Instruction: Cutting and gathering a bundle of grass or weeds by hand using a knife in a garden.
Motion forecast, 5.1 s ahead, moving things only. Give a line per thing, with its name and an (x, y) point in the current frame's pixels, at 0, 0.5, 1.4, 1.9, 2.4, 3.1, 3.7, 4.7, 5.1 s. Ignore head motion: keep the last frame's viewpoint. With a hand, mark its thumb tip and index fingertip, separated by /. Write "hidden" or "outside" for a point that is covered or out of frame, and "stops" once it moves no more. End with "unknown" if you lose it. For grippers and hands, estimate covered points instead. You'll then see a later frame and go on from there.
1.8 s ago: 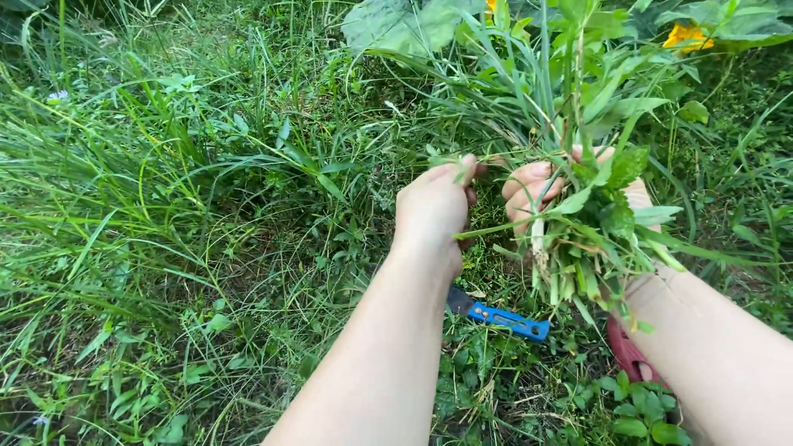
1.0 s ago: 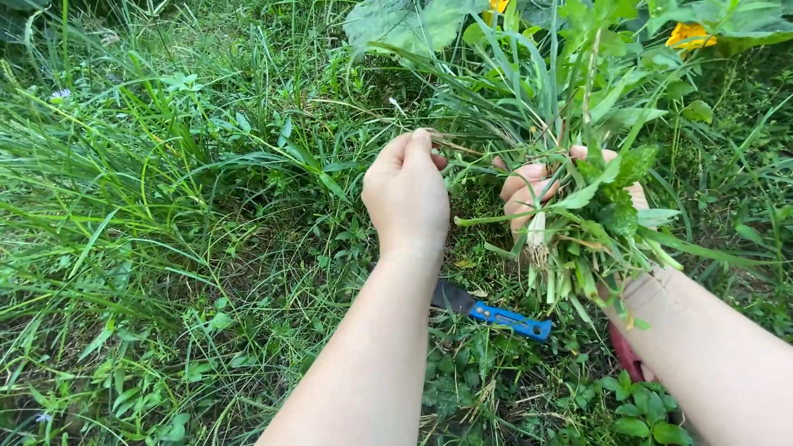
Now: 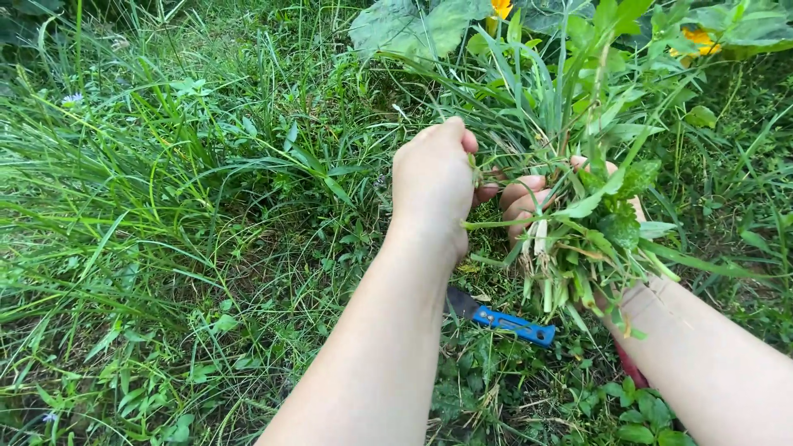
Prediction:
bundle of cut grass and weeds: (574, 171) (558, 182) (562, 189) (568, 191) (558, 192) (545, 203) (549, 202) (550, 207) (558, 204)
left hand: (454, 129)/(466, 146) (515, 125)/(510, 139) (359, 65)/(366, 81) (361, 17)/(344, 53) (520, 156)/(525, 155) (504, 175)/(493, 193) (492, 182)/(482, 182) (512, 193)/(514, 182) (498, 178)/(498, 168)
right hand: (569, 166)/(527, 177) (574, 177)/(536, 176) (569, 182)/(540, 186) (567, 180)/(542, 191) (557, 184)/(528, 187) (541, 201)/(536, 203) (553, 200)/(542, 196) (542, 205)/(505, 199) (546, 198)/(515, 193)

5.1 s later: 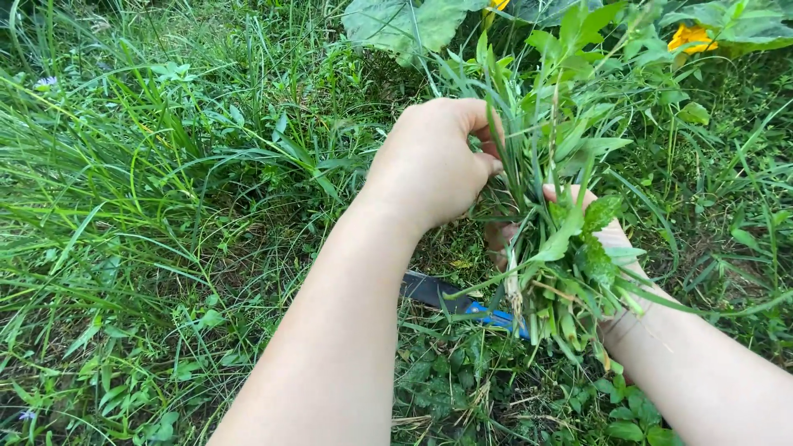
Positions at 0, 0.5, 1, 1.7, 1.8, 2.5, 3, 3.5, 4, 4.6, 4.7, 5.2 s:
bundle of cut grass and weeds: (553, 192) (552, 182) (555, 177) (549, 163) (553, 163) (608, 125) (614, 133) (590, 170) (564, 166) (581, 164) (583, 165) (597, 147)
left hand: (493, 165)/(492, 155) (480, 131)/(482, 128) (529, 125)/(518, 124) (491, 118)/(484, 117) (496, 109)/(492, 110) (606, 144)/(597, 142) (598, 182)/(584, 154) (473, 163)/(485, 171) (503, 167)/(509, 180) (579, 195)/(539, 212) (562, 184)/(548, 200) (592, 151)/(563, 176)
right hand: (541, 186)/(509, 181) (552, 173)/(527, 172) (558, 163)/(538, 164) (546, 164)/(523, 150) (549, 155)/(522, 137) (568, 135)/(541, 116) (549, 185)/(534, 174) (574, 169)/(558, 156) (567, 184)/(560, 169) (595, 172)/(558, 173) (590, 166)/(558, 167) (585, 144)/(562, 154)

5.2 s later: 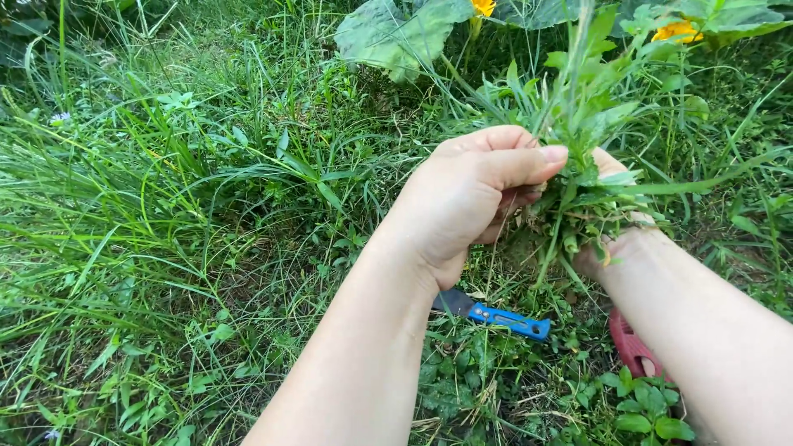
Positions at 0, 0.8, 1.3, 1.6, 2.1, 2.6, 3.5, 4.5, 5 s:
bundle of cut grass and weeds: (579, 142) (560, 153) (395, 100) (391, 199) (442, 164) (462, 231) (459, 238) (451, 223) (451, 211)
left hand: (558, 149)/(532, 174) (322, 209)/(262, 148) (449, 134)/(493, 145) (438, 212)/(465, 209) (483, 222)/(482, 207) (451, 248)/(463, 253) (451, 253)/(474, 274) (455, 246)/(466, 256) (471, 244)/(469, 252)
right hand: (567, 140)/(545, 151) (559, 169)/(548, 154) (459, 202)/(511, 128) (452, 247)/(483, 156) (465, 197)/(461, 214) (500, 234)/(487, 246) (477, 245)/(469, 263) (465, 227)/(462, 248) (437, 223)/(425, 236)

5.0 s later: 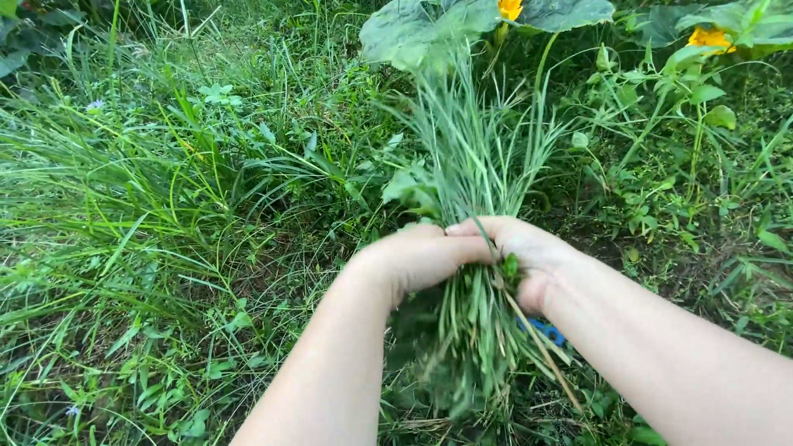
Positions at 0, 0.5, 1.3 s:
bundle of cut grass and weeds: (473, 217) (467, 123) (479, 200)
left hand: (495, 254)/(491, 261) (478, 271)/(518, 243) (317, 142)/(257, 82)
right hand: (457, 228)/(444, 241) (452, 187)/(438, 197) (464, 195)/(456, 206)

